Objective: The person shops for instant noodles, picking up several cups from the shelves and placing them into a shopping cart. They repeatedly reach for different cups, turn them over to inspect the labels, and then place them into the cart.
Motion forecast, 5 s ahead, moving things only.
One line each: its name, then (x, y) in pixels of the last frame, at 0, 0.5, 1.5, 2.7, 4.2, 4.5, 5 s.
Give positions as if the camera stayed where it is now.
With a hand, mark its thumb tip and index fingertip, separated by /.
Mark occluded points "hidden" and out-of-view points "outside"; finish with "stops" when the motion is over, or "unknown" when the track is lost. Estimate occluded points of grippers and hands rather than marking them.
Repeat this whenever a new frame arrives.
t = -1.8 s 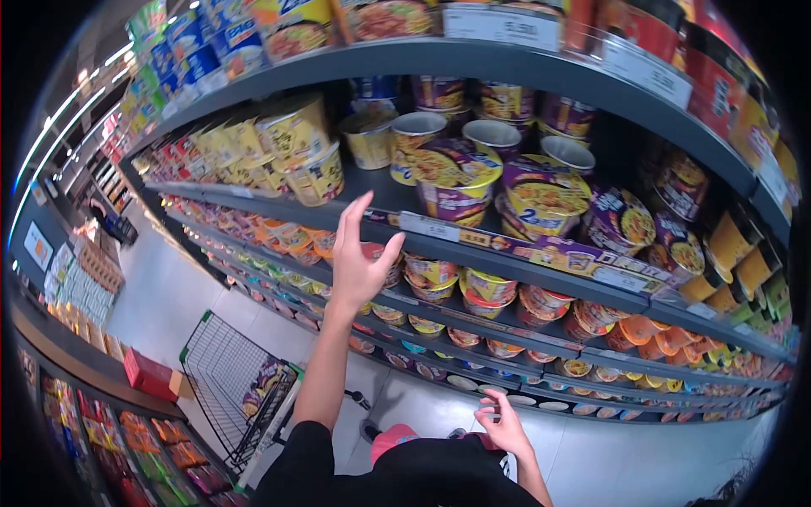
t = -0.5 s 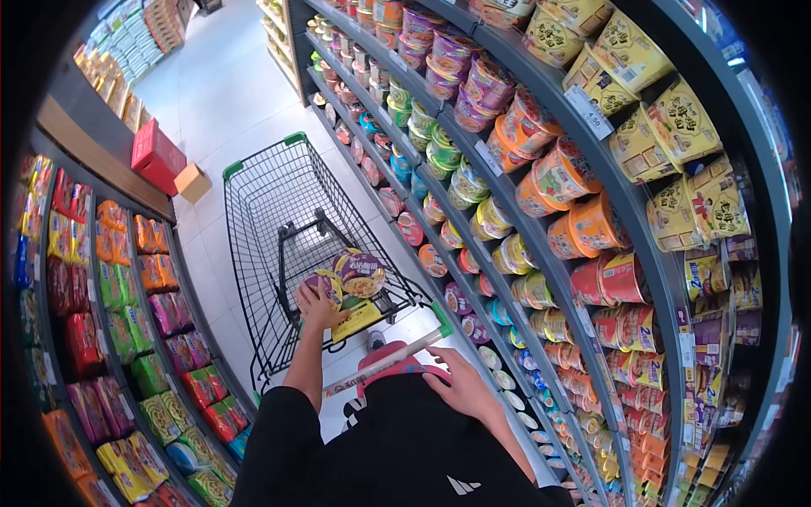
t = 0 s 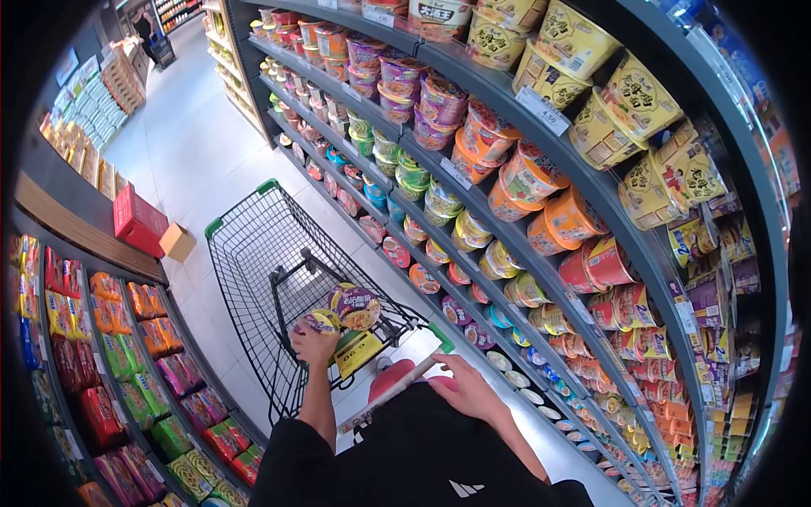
yellow and purple noodle cup: (318, 327) (373, 331) (566, 362) (591, 365) (692, 246) (687, 251) (687, 251)
left hand: (336, 336)/(298, 318) (361, 350)/(341, 306) (578, 367)/(552, 311) (604, 372)/(587, 319) (697, 282)/(712, 243) (681, 287)/(696, 254) (446, 341)/(431, 320)
right hand: (433, 384)/(435, 357) (423, 382)/(449, 332) (594, 370)/(565, 350) (597, 389)/(614, 352) (621, 403)/(620, 385) (606, 401)/(607, 382) (539, 392)/(536, 372)

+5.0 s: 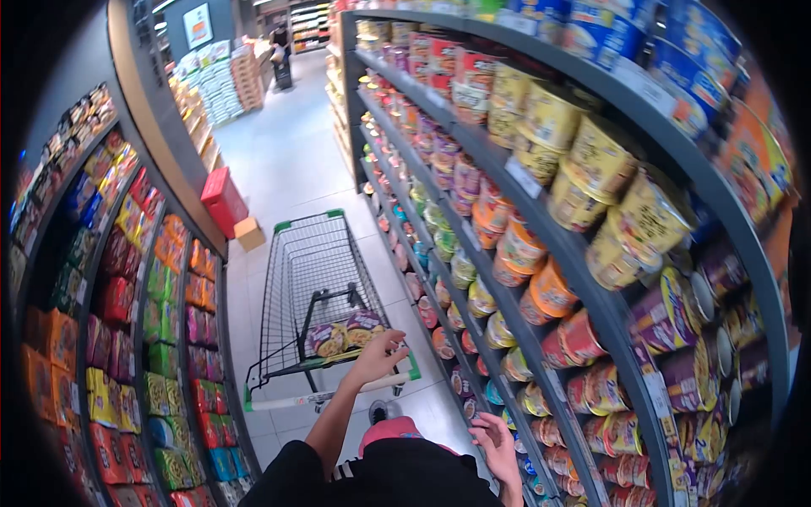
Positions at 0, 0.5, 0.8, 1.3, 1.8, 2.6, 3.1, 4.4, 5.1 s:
purple noodle cup: (364, 330) (364, 330) (364, 330) (365, 325) (345, 318) (443, 373) (518, 368) (706, 300) (705, 296)
left hand: (407, 352)/(403, 334) (323, 324)/(320, 318) (348, 318)/(337, 310) (367, 328)/(352, 315) (336, 311)/(336, 310) (440, 370)/(440, 332) (521, 401)/(537, 322) (686, 337)/(695, 274) (371, 387)/(348, 369)
right hand: (474, 434)/(479, 416) (369, 380)/(378, 362) (366, 384)/(373, 369) (370, 377)/(380, 366) (363, 357)/(396, 326) (451, 392)/(460, 376) (518, 420)/(508, 398) (576, 471)/(572, 460) (517, 427)/(516, 416)

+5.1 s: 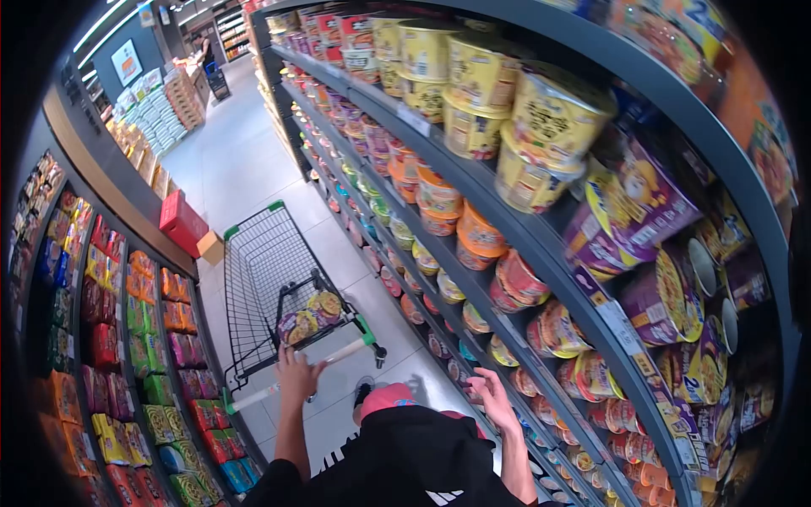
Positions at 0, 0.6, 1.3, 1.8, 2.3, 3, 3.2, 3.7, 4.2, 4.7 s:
purple noodle cup: (298, 328) (298, 328) (306, 329) (300, 325) (321, 325) (429, 382) (446, 386) (484, 409) (680, 317) (718, 279)
left hand: (325, 366)/(301, 352) (317, 375)/(317, 365) (316, 340)/(299, 315) (304, 329)/(285, 310) (293, 319)/(312, 285) (401, 399)/(440, 327) (439, 415)/(457, 339) (479, 440)/(507, 376) (677, 391)/(709, 276) (732, 334)/(735, 238)
right hand: (475, 383)/(474, 371) (323, 382)/(326, 357) (323, 389)/(332, 371) (320, 388)/(333, 369) (310, 341)/(348, 313) (437, 418)/(460, 379) (455, 425)/(479, 392) (500, 456)/(509, 408) (528, 464)/(530, 435) (548, 471)/(548, 447)

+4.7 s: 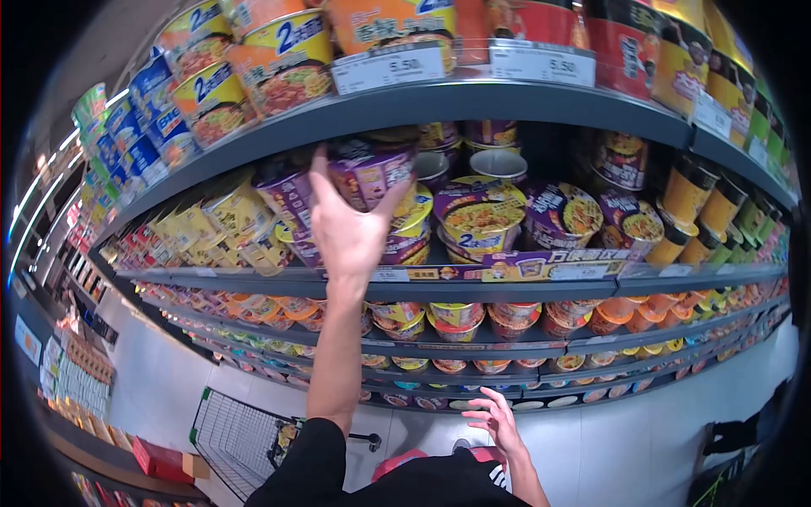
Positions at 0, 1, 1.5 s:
left hand: (406, 184)/(324, 151) (295, 473)/(281, 472) (302, 478)/(293, 477)
right hand: (492, 405)/(483, 388) (361, 424)/(351, 413) (290, 480)/(276, 461)

